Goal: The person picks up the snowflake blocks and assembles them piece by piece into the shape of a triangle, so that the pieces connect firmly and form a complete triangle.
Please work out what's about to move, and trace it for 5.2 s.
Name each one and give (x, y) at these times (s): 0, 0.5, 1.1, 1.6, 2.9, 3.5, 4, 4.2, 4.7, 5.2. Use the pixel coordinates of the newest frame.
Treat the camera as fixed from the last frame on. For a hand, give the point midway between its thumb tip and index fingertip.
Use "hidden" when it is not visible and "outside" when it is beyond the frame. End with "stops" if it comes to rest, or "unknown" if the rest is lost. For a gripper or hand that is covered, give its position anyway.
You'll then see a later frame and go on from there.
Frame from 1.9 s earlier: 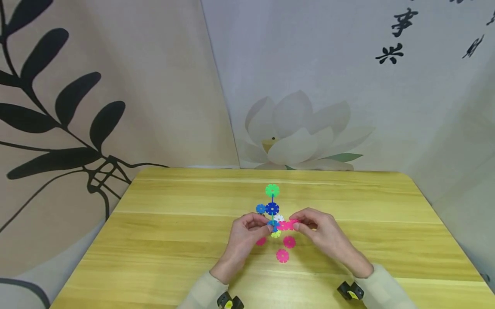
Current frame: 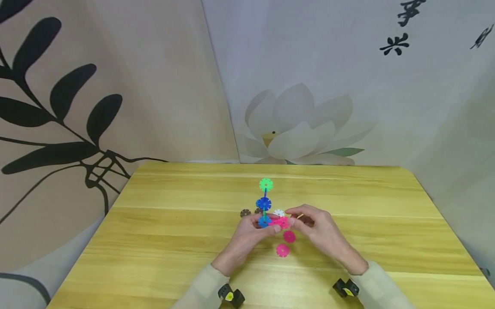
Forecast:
multicolored snowflake block assembly: (265, 221) (256, 219) (253, 219) (254, 219) (258, 217) stops
pink snowflake block: (283, 222) (275, 219) (272, 219) (273, 219) (277, 217) stops
pink snowflake block: (289, 237) (289, 237) (288, 237) (290, 236) (295, 223) (293, 219) (293, 217) (292, 218) (290, 220) (289, 221)
left hand: (275, 223) (266, 221) (264, 219) (265, 219) (268, 216) stops
right hand: (282, 218) (284, 225) (280, 237) (283, 238) (288, 224) (289, 220) (287, 219) (286, 220) (286, 221) (285, 223)

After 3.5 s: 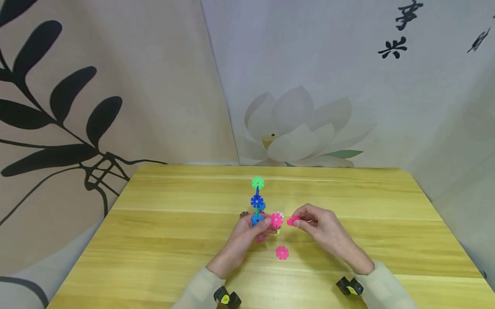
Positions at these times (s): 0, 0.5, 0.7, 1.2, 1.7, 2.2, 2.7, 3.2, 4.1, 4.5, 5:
pink snowflake block: (277, 220) (279, 221) (278, 221) (279, 221) (279, 222) (278, 222) (279, 224) (273, 222) (266, 218) stops
pink snowflake block: (293, 221) (293, 219) (292, 220) (290, 222) (289, 223) (288, 223) (289, 224) (283, 224) (276, 220) stops
right hand: (289, 221) (287, 220) (286, 221) (286, 223) (284, 225) (284, 225) (284, 226) (281, 224) (274, 256) (278, 256) (280, 251)

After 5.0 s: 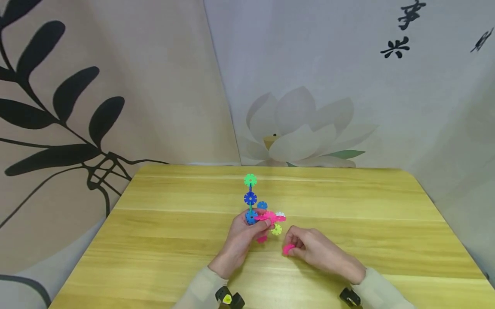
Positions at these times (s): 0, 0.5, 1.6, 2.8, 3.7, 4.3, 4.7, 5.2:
pink snowflake block: (288, 249) (290, 240) (297, 222) (296, 222) (295, 222) (290, 223) (288, 222) (282, 221)
right hand: (282, 251) (284, 241) (292, 222) (291, 221) (288, 222) (287, 221) (285, 220) (281, 215)

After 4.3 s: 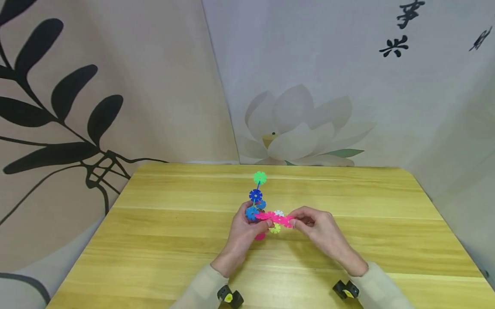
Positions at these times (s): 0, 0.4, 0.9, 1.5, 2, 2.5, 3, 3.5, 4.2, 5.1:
multicolored snowflake block assembly: (252, 213) (251, 209) (244, 212) (234, 210) (235, 209) (237, 208) (238, 209) stops
pink snowflake block: (270, 217) (268, 213) (262, 214) (253, 211) (252, 211) (255, 210) (257, 210) (257, 210) (258, 210) (261, 211)
pink snowflake block: (279, 220) (278, 218) (271, 217) (262, 214) (262, 212) (264, 212) (266, 212) (266, 212) (268, 211) (270, 213)
pink snowflake block: (288, 221) (287, 220) (280, 220) (271, 215) (271, 214) (274, 213) (276, 214) (275, 214) (277, 213) (279, 215)
white snowflake block: (278, 213) (278, 213) (278, 213) (279, 214) (283, 218) (287, 218) stops
right hand: (285, 220) (284, 218) (280, 214) (273, 214) (277, 218) (281, 219) (284, 217) (285, 215) (286, 217) (285, 221)

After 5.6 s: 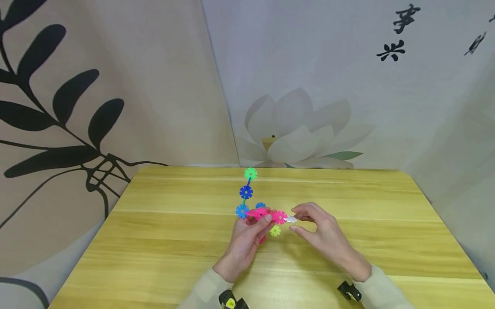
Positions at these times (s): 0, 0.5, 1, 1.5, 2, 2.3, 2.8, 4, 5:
multicolored snowflake block assembly: (243, 211) (244, 213) (241, 213) (231, 214) (223, 214) (221, 214) (221, 212) (233, 214) (236, 215)
pink snowflake block: (261, 213) (263, 215) (259, 215) (248, 215) (241, 215) (239, 213) (239, 212) (250, 215) (254, 216)
pink snowflake block: (271, 215) (272, 216) (268, 217) (258, 217) (251, 216) (248, 216) (249, 214) (260, 217) (264, 218)
pink snowflake block: (280, 217) (282, 219) (277, 220) (267, 219) (260, 219) (257, 217) (258, 216) (269, 218) (273, 220)
white snowflake block: (290, 220) (291, 221) (284, 221) (277, 221) (271, 220) (267, 218) (269, 217) (280, 221) (283, 222)
yellow snowflake block: (275, 231) (275, 231) (275, 231) (275, 231) (275, 231) (274, 231) (276, 231) (292, 223) (293, 223)
left hand: (265, 212) (267, 214) (264, 214) (252, 215) (245, 215) (242, 213) (243, 212) (255, 214) (259, 216)
right hand: (286, 220) (283, 215) (277, 217) (276, 211) (271, 215) (268, 224) (270, 232) (286, 222) (287, 223)

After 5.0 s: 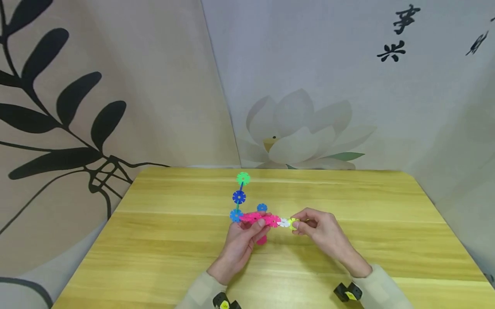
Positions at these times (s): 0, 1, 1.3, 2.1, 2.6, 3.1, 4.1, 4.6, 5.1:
multicolored snowflake block assembly: (237, 215) (238, 214) (238, 214) (245, 220) (246, 226) (242, 235) (228, 245) (226, 246) (237, 243)
pink snowflake block: (255, 217) (256, 215) (256, 216) (262, 221) (264, 228) (260, 237) (246, 248) (245, 250) (255, 247)
pink snowflake block: (265, 219) (266, 217) (265, 217) (272, 222) (274, 228) (270, 237) (255, 250) (253, 252) (264, 249)
pink snowflake block: (274, 221) (275, 218) (275, 218) (281, 223) (283, 228) (278, 237) (264, 251) (262, 253) (273, 250)
white snowflake block: (284, 223) (285, 220) (285, 221) hidden hidden hidden (272, 252) (271, 254) (282, 251)
yellow snowflake block: (294, 224) (294, 219) (293, 220) (301, 222) (303, 226) (297, 234) (280, 252) (278, 252) (289, 251)
left hand: (260, 217) (261, 214) (261, 214) (261, 214) (238, 194) (239, 200) (229, 210) (227, 213) (236, 208)
right hand: (288, 224) (287, 217) (286, 214) (279, 220) (280, 226) (274, 235) (257, 210) (254, 209) (263, 211)

